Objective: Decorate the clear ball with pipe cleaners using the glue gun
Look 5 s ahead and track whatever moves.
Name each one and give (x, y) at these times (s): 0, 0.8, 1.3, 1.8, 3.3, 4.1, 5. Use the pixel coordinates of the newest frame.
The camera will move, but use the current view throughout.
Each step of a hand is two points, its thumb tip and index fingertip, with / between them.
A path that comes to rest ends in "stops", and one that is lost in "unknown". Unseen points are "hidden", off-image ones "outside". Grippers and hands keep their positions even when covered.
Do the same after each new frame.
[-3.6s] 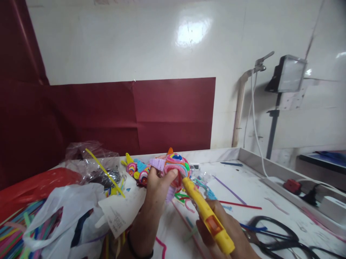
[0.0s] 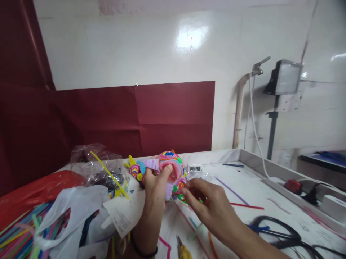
clear ball decorated with pipe cleaners: (170, 167) (171, 166) (171, 167) (172, 167) (174, 167) (175, 168) (177, 170)
left hand: (169, 163)/(159, 155) (170, 164)/(159, 155) (171, 164)/(160, 155) (172, 163)/(161, 155) (174, 164)/(163, 155) (174, 165)/(162, 156) (177, 168)/(166, 159)
right hand: (183, 189)/(185, 198) (179, 176)/(180, 189) (180, 178)/(182, 188) (180, 175)/(183, 187) (181, 171)/(184, 187) (182, 169)/(189, 172) (182, 172)/(191, 173)

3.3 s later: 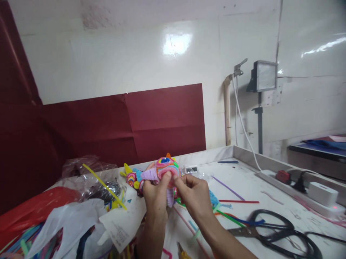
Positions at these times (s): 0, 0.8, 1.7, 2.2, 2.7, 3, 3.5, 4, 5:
clear ball decorated with pipe cleaners: (168, 173) (168, 174) (171, 175) (174, 180) (177, 182) (177, 181) stops
left hand: (167, 169)/(156, 161) (167, 170)/(155, 163) (171, 173)/(160, 165) (176, 177)/(163, 169) (181, 179)/(164, 167) (180, 176)/(162, 166) (185, 182)/(172, 167) (183, 182)/(172, 167) (182, 186)/(172, 168)
right hand: (174, 175)/(178, 191) (175, 173)/(182, 175) (175, 177)/(185, 176) (181, 181)/(189, 178) (185, 183)/(183, 169) (186, 182)/(180, 168) (185, 179)/(183, 168) (184, 179)/(184, 169) (186, 180)/(181, 169)

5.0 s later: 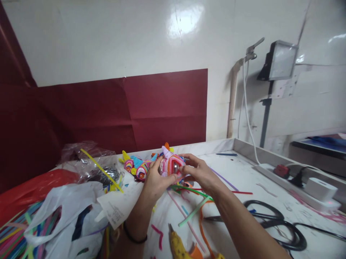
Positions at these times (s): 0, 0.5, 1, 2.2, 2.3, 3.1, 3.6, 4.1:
clear ball decorated with pipe cleaners: (172, 168) (171, 165) (170, 165) (170, 165) (170, 165) (170, 159) (168, 161) (167, 162)
left hand: (176, 174)/(168, 156) (174, 169)/(164, 155) (170, 168)/(162, 155) (165, 165)/(159, 153) (164, 164)/(157, 152) (172, 162)/(161, 154) (170, 162)/(159, 152) (166, 162)/(159, 153)
right hand: (180, 168)/(176, 158) (178, 165)/(177, 155) (175, 163)/(177, 155) (174, 164)/(178, 156) (175, 163)/(178, 155) (174, 161)/(182, 156) (172, 163)/(181, 159) (169, 164)/(178, 161)

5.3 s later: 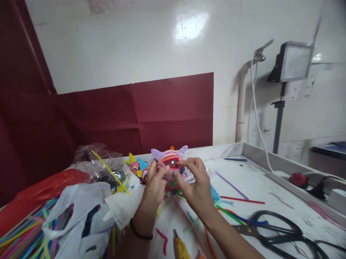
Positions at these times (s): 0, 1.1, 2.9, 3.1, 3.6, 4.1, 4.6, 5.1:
clear ball decorated with pipe cleaners: (171, 167) (172, 166) (172, 168) (176, 166) (178, 167) stops
yellow hot glue gun: (181, 251) (181, 251) (213, 224) (217, 203) (222, 193) (223, 189) (226, 186) (225, 184)
left hand: (171, 165)/(166, 158) (173, 165)/(167, 163) (174, 168)/(169, 155) (179, 169)/(172, 153) (186, 174)/(176, 156) (185, 175)/(180, 157) (186, 177)/(180, 158) (186, 178)/(180, 157)
right hand: (178, 169)/(177, 164) (179, 170)/(173, 170) (233, 249)/(214, 210) (226, 230)/(211, 201) (235, 216)/(218, 194) (245, 208)/(221, 202) (249, 207)/(223, 203) (247, 203)/(225, 205)

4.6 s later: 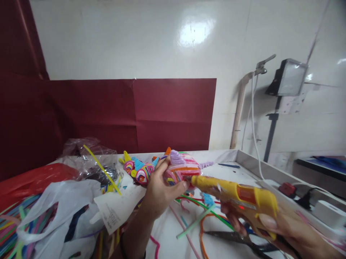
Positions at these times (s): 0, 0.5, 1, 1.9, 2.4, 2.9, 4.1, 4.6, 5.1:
clear ball decorated with pipe cleaners: (183, 170) (182, 170) (182, 170) (183, 172) (172, 168) (175, 169) (179, 170) (177, 170) (171, 168)
yellow hot glue gun: (235, 195) (234, 193) (232, 191) (236, 199) (204, 243) outside stops
left hand: (187, 181)/(181, 161) (187, 182)/(182, 160) (186, 180)/(181, 160) (188, 179)/(185, 164) (173, 167)/(169, 159) (175, 168)/(170, 163) (178, 168)/(177, 161) (177, 169)/(175, 160) (171, 167)/(166, 163)

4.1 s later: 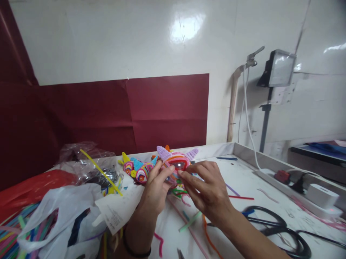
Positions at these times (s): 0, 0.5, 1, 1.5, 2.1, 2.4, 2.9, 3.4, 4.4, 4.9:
clear ball decorated with pipe cleaners: (177, 167) (175, 166) (169, 166) (170, 166) (171, 166) (171, 166) (170, 167) (171, 169) (171, 172) (172, 172)
left hand: (175, 164)/(174, 158) (174, 165)/(172, 157) (169, 164)/(164, 161) (169, 165)/(165, 158) (171, 166)/(167, 158) (171, 165)/(167, 158) (169, 166)/(165, 158) (167, 171)/(162, 167) (168, 174)/(164, 164) (169, 175)/(166, 163)
right hand: (184, 178)/(178, 176) (182, 177)/(175, 175) (176, 176)/(170, 172) (174, 165)/(181, 160) (175, 167)/(182, 161) (175, 166)/(183, 161) (173, 169)/(181, 161) (174, 173)/(181, 162) (177, 168)/(184, 162) (179, 170)/(187, 164)

